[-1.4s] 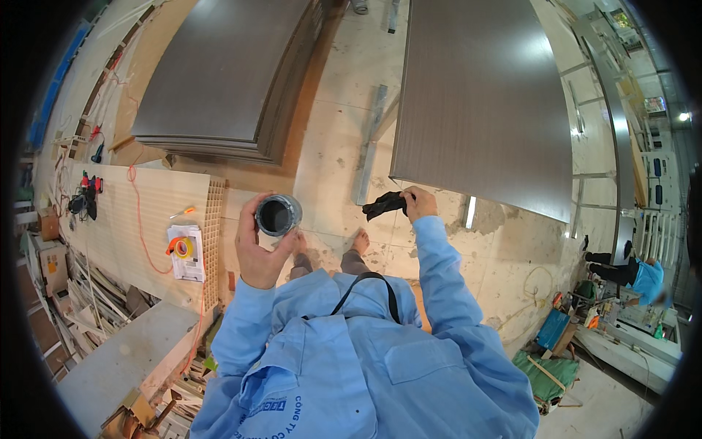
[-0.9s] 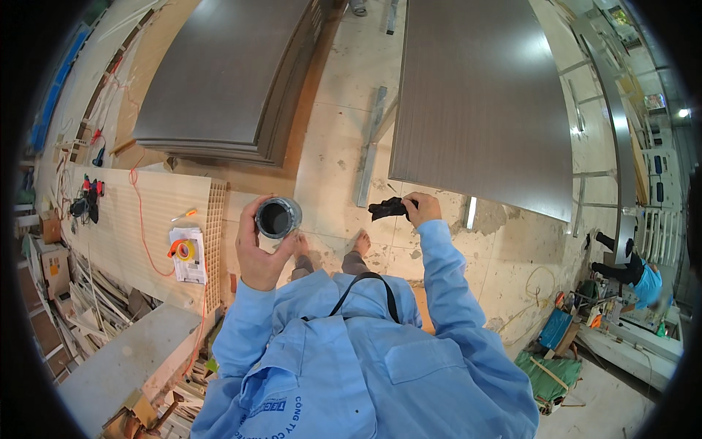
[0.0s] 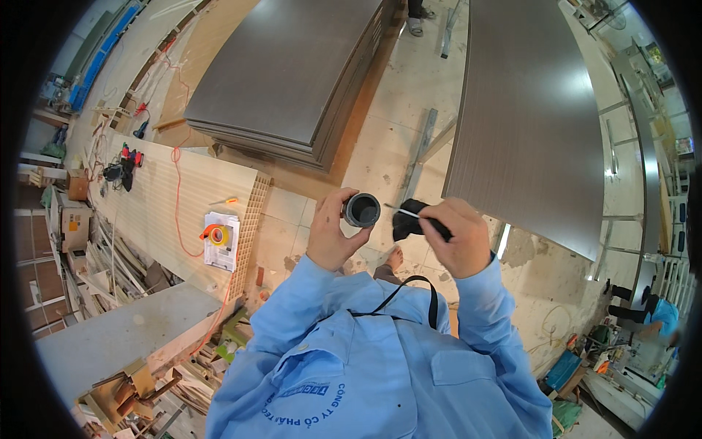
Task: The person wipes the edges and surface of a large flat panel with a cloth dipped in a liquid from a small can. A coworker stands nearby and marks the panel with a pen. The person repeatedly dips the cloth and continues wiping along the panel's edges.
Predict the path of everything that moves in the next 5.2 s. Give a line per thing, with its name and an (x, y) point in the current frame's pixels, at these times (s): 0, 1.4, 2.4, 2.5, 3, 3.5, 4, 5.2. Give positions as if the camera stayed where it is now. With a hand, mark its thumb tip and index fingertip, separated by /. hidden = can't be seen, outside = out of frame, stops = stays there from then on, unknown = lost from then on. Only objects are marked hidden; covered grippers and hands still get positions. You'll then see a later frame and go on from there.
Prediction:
small can of dark liquid: (361, 210) (340, 210) (359, 213) (358, 213) (354, 213) (347, 214) (327, 223) (327, 205)
black cloth: (409, 219) (421, 231) (429, 218) (430, 220) (447, 218) (433, 208) (407, 209) (430, 230)
thin cotton swab: (400, 210) (444, 216) (439, 204) (437, 205) (415, 196) (390, 186) (461, 212) hidden
left hand: (367, 228)/(356, 193) (350, 225)/(336, 196) (367, 230)/(355, 197) (367, 230)/(354, 197) (363, 229)/(350, 196) (357, 230)/(343, 198) (338, 236)/(320, 208) (338, 219)/(321, 191)
right hand: (427, 222)/(429, 215) (449, 228)/(451, 225) (443, 214)/(445, 211) (442, 215)/(444, 212) (463, 218)/(466, 216) (402, 200)/(404, 195) (452, 213)/(454, 211) (449, 233)/(451, 230)

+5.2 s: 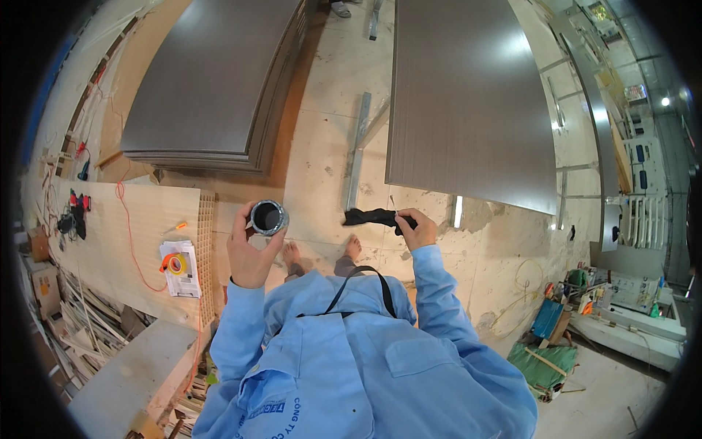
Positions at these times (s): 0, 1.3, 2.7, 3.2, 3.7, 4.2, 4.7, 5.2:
small can of dark liquid: (268, 217) (292, 230) (241, 235) (248, 179) (310, 79) (376, 39) outside outside
black cloth: (378, 217) (397, 197) (337, 205) (321, 158) (383, 157) (384, 139) (390, 77) (383, 5)
thin cotton swab: hidden (393, 166) hidden (371, 143) (388, 145) (412, 140) hidden hidden
left hand: (282, 229)/(259, 204) (308, 242)/(282, 216) (257, 244)/(231, 223) (263, 191)/(240, 166) (314, 94)/(311, 66) (375, 50)/(381, 31) outside outside
right hand: (399, 217)/(401, 213) (406, 170)/(404, 166) (334, 228)/(329, 225) (375, 159)/(375, 155) (386, 156)/(390, 155) (404, 145)/(409, 144) (392, 76)/(395, 70) outside

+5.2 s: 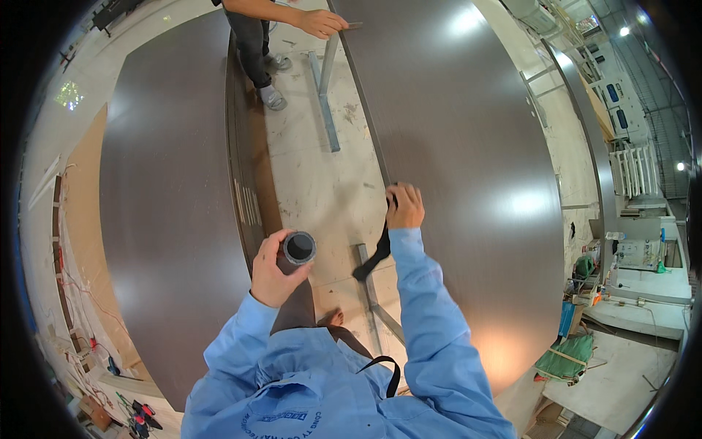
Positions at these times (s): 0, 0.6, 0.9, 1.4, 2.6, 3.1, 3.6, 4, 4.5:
small can of dark liquid: (297, 249) (307, 198) (369, 246) (372, 332) (331, 341) (331, 346) (333, 343) (332, 346) (329, 349)
black cloth: (380, 248) (396, 109) (419, 319) (404, 437) (411, 420) (407, 416) (400, 411) (415, 415) (400, 400)
thin cotton swab: hidden (455, 179) (446, 335) (421, 437) (433, 424) (432, 423) (431, 416) (430, 409) hidden
left hand: (307, 263)/(293, 233) (313, 220)/(315, 176) (363, 269)/(385, 229) (361, 339)/(384, 328) (320, 348)/(342, 336) (321, 352)/(342, 341) (323, 350)/(344, 338) (321, 352)/(344, 341) (319, 356)/(339, 345)
right hand: (391, 192)/(392, 191) (442, 190)/(445, 185) (415, 362)/(421, 361) (410, 437)/(410, 438) (425, 423)/(426, 424) (424, 421)/(426, 421) (424, 422)/(426, 422) (421, 414)/(424, 414) (421, 408)/(423, 408)

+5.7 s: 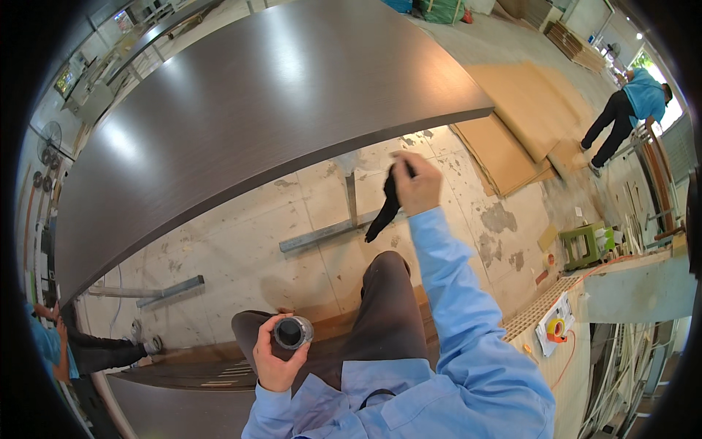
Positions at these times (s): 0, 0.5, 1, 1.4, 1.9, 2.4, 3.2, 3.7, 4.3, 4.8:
small can of dark liquid: (292, 333) (297, 327) (298, 322) (301, 324) (267, 321) (273, 312) (227, 273) (201, 289) (196, 335) (197, 338)
black cloth: (388, 203) (430, 189) (465, 168) (447, 160) (292, 265) (277, 316) (224, 261) (216, 273) (294, 272) (335, 192)
thin cotton swab: hidden (425, 136) (435, 131) (444, 128) (273, 253) (247, 258) (219, 263) (208, 288) (320, 177) (334, 164)
left hand: (307, 345)/(284, 318) (310, 342)/(288, 312) (311, 338)/(287, 307) (315, 338)/(293, 309) (284, 326)/(261, 307) (287, 319)/(259, 300) (237, 280)/(216, 264) (210, 298)/(195, 278) (208, 343)/(192, 323) (208, 345)/(192, 326)
right hand: (401, 160)/(399, 155) (445, 143)/(445, 140) (485, 132)/(485, 131) (445, 142)/(446, 139) (300, 251)/(295, 244) (284, 307)/(273, 303) (230, 257)/(225, 252) (219, 290)/(216, 287) (319, 199)/(326, 194) (338, 175)/(344, 173)

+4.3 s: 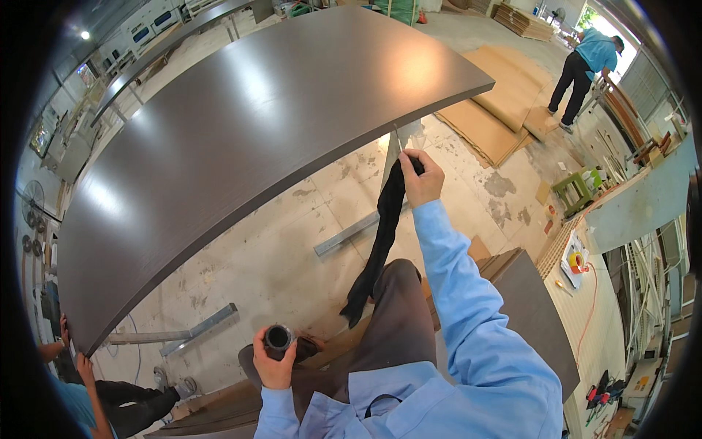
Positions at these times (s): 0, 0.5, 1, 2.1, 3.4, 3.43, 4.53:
small can of dark liquid: (278, 340) (277, 344) (284, 340) (268, 357) (251, 371) (251, 371) (245, 375)
black cloth: (385, 230) (404, 156) (407, 194) (298, 251) (248, 277) (251, 276) (222, 294)
thin cotton swab: (398, 140) (400, 133) hidden hidden (244, 226) (242, 228) (209, 252)
left hand: (294, 344)/(270, 329) (293, 348)/(267, 333) (300, 347)/(274, 329) (284, 359)/(259, 346) (264, 371)/(241, 361) (263, 371)/(240, 361) (259, 376)/(235, 366)
right hand: (401, 157)/(403, 155) (407, 141)/(408, 139) (398, 146)/(400, 144) (301, 203)/(302, 198) (233, 244)/(234, 242) (240, 238)/(241, 236) (217, 262)/(219, 258)

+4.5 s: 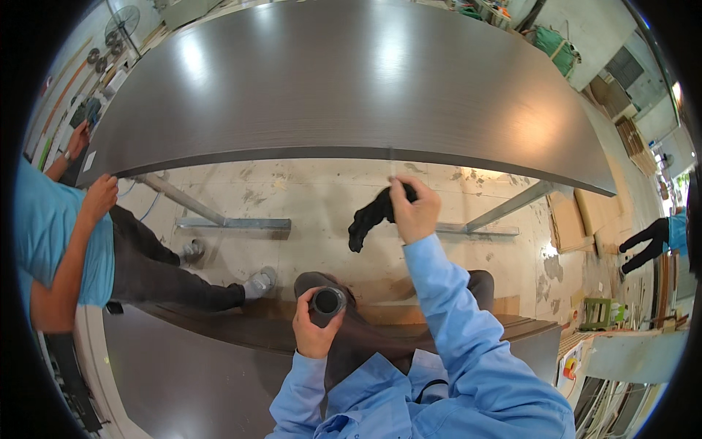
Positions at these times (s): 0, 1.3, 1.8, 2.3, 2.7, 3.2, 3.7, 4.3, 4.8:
small can of dark liquid: (326, 304) (373, 294) (398, 279) (404, 271) (395, 272) (385, 284) (349, 293) (312, 296) (284, 298)
black cloth: (373, 213) (478, 216) (549, 213) (565, 227) (582, 193) (537, 201) (510, 222) (414, 190) (313, 223)
thin cotton swab: (392, 168) hidden (572, 189) (613, 194) (595, 182) (584, 176) (569, 169) (344, 144) (340, 155)
left hand: (341, 311)/(320, 289) (385, 306)/(368, 278) (407, 294)/(397, 263) (413, 286)/(403, 256) (403, 288)/(394, 256) (396, 297)/(383, 268) (363, 302)/(344, 278) (327, 303)/(304, 280) (300, 302)/(276, 285)
right hand: (395, 182)/(396, 180) (512, 186)/(511, 184) (568, 195)/(566, 194) (605, 194)/(604, 194) (588, 184)/(590, 183) (503, 170)/(508, 165) (561, 175)/(563, 171) (350, 151)/(352, 144) (337, 177)/(342, 176)

